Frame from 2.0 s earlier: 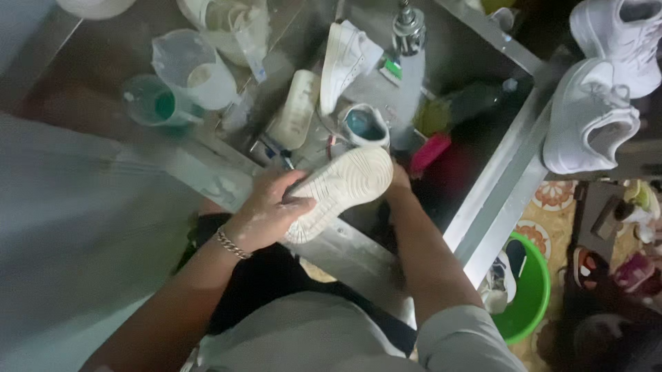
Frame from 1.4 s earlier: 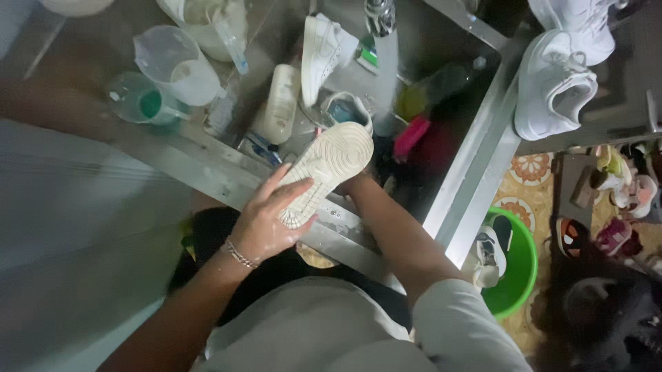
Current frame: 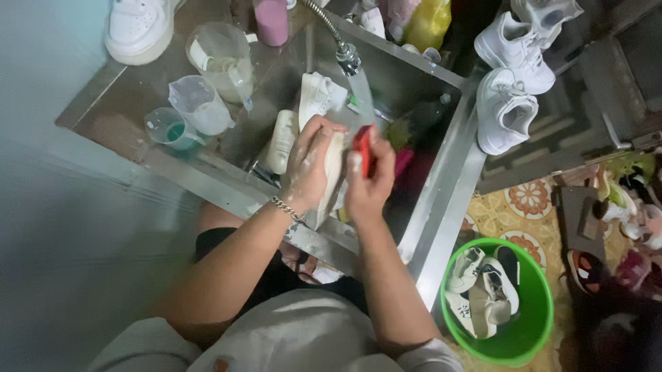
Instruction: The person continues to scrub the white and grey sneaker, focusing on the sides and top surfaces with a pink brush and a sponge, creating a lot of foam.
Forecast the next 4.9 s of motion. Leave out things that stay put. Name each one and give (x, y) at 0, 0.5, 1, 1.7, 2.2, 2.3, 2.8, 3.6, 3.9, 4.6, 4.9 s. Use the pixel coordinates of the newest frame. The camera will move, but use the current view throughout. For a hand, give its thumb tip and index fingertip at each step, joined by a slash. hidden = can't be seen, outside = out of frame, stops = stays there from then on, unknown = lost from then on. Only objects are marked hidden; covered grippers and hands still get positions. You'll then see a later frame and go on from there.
white and grey sneaker: (331, 176) (324, 180) (312, 167) (310, 175) (308, 164) (302, 167) (280, 167) (263, 197) (291, 191) (367, 132) (367, 127)
red scrub brush: (363, 151) (353, 154) (328, 170) (338, 178) (318, 200) (323, 197) (312, 184) (309, 217) (366, 186) hidden hidden
left hand: (327, 126)/(339, 134) (314, 133)/(326, 143) (296, 131)/(309, 139) (295, 134)/(304, 144) (288, 128)/(299, 135) (273, 128)/(288, 134) (280, 139)/(259, 127) (253, 186)/(227, 175) (289, 181)/(269, 159) (313, 56)/(325, 50) (330, 56)/(348, 56)
right hand: (354, 157)/(370, 139) (342, 158)/(353, 148) (313, 180)/(324, 162) (324, 183)/(337, 168) (305, 210)/(316, 191) (311, 205)/(319, 187) (300, 191)/(309, 179) (304, 230)/(307, 215) (357, 189)/(371, 174) (360, 141)/(370, 133) (356, 137)/(368, 129)

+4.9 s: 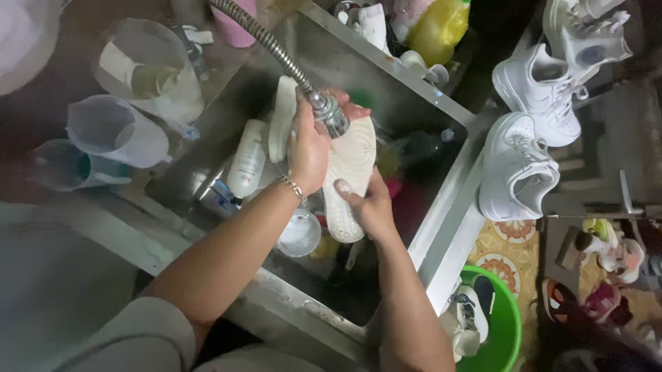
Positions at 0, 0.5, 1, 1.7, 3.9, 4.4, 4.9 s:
white and grey sneaker: (350, 176) (362, 165) (378, 153) (389, 151) (389, 211) (316, 192) (240, 282)
left hand: (306, 87)/(333, 85) (340, 150)/(341, 159) (369, 168)/(360, 156) (364, 145)/(367, 150) (251, 78)/(247, 68) (277, 230)/(277, 205) (172, 299)/(187, 261)
right hand: (335, 182)/(351, 167) (369, 164)/(370, 157) (395, 152)/(369, 149) (365, 162)/(387, 152) (420, 174)/(376, 156) (370, 178)/(353, 186) (344, 234)/(354, 234)

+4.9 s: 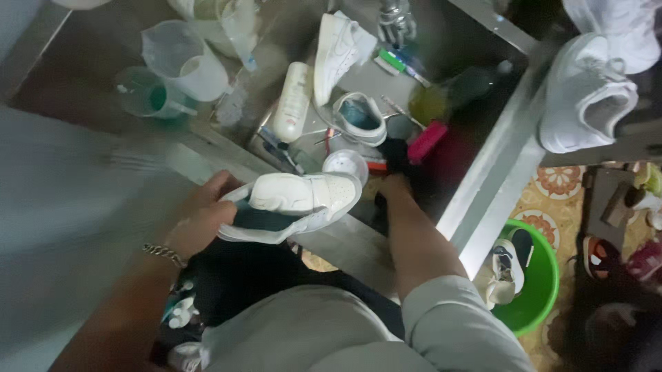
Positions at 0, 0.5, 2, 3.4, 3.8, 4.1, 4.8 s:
white and grey sneaker: (293, 205) (292, 204) (340, 236) (337, 229) (347, 221) (347, 217) (325, 241)
white-headed brush with handle: (393, 186) (393, 177) (386, 202) (372, 218) (381, 215) (384, 214) (367, 219)
left hand: (235, 213)/(242, 185) (228, 200)/(237, 183) (334, 203)/(352, 206) (313, 229)/(342, 205) (317, 228)/(352, 194) (325, 226)/(357, 188) (301, 144)/(331, 154)
right hand: (378, 181)/(388, 182) (396, 177)/(409, 177) (395, 175)/(406, 196) (391, 200)/(391, 218) (392, 200)/(392, 223) (400, 204)/(400, 212) (350, 249)/(350, 230)

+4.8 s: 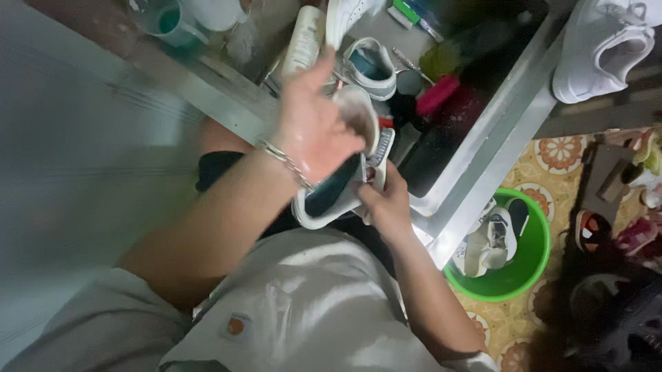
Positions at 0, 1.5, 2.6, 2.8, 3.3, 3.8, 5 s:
white and grey sneaker: (341, 170) (330, 35) (375, 84) (374, 81) (375, 83) stops
white-headed brush with handle: (381, 157) hidden (386, 119) (382, 129) (359, 143) (379, 132) hidden
left hand: (330, 50)/(354, 76) (313, 55)/(321, 56) (357, 79)/(364, 74) (362, 81)/(366, 78) (361, 78)/(364, 78) (368, 78)/(368, 82) (358, 81)/(357, 89)
right hand: (362, 186)/(362, 169) (353, 134)/(362, 127) (381, 132)/(386, 126) (377, 146)/(382, 135) (367, 155)/(375, 145) (380, 144)/(389, 145) (423, 119)/(429, 113)

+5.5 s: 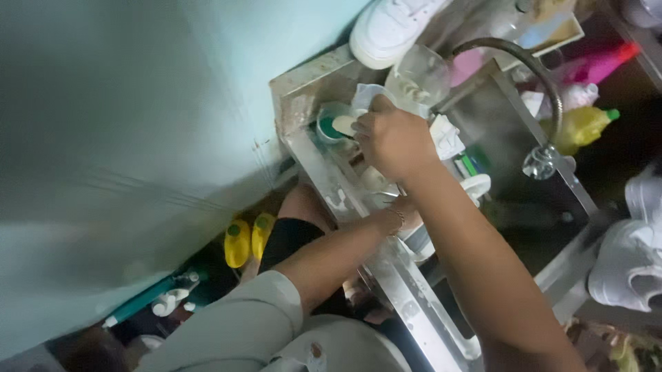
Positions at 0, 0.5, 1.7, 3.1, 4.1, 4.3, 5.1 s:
white and grey sneaker: (440, 215) (460, 202) (451, 211) (456, 227) (458, 229) (453, 221) (452, 228)
white-headed brush with handle: (348, 126) hidden (451, 272) (443, 267) (418, 269) (420, 269) (430, 271)
left hand: (422, 177)/(416, 179) (404, 165)/(399, 170) (442, 210)/(440, 222) (444, 219)/(441, 224) (447, 216)/(433, 221) (437, 212)/(426, 223) (438, 215)/(427, 224)
right hand: (369, 141)/(369, 132) (355, 121)/(362, 126) (458, 287)/(459, 282) (438, 285)/(446, 286) (425, 271)/(420, 271) (463, 254)/(452, 258) (438, 267)/(430, 267)

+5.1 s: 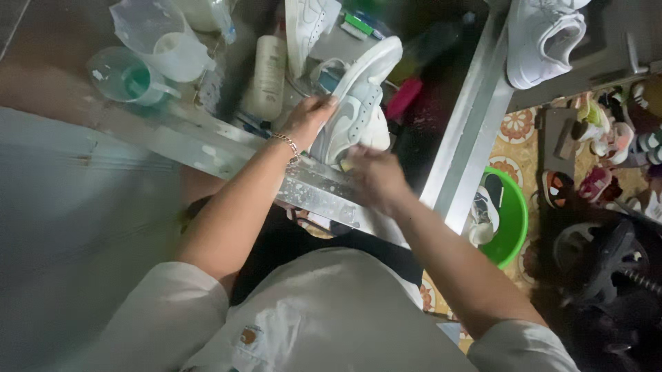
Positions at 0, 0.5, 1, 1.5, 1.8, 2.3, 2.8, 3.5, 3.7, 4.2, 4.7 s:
white and grey sneaker: (357, 101) (359, 99) (374, 132) (369, 125) (366, 122) (356, 110) (348, 102) (353, 107) (349, 105) (335, 94) (344, 93)
white-headed brush with handle: (350, 160) (353, 160) hidden hidden hidden hidden (366, 143) (349, 169) (339, 172) (363, 111) (341, 157)
left hand: (334, 98)/(335, 112) (333, 100)/(335, 111) (345, 141)/(357, 102) (331, 137)/(345, 100) (332, 137)/(343, 101) (326, 116)/(337, 117) (320, 105)/(321, 116) (323, 111)/(330, 113) (319, 110)/(324, 107) (308, 95)/(310, 110) (326, 95)/(326, 115)
right hand: (353, 152)/(350, 155) (350, 166)/(350, 168) (360, 189)/(365, 188) (347, 183)/(351, 175) (344, 184)/(346, 170) (354, 161)/(357, 153) (363, 158)/(364, 143) (352, 174)/(355, 170) (344, 168)/(345, 177) (371, 137)/(369, 117) (343, 160)/(353, 151)

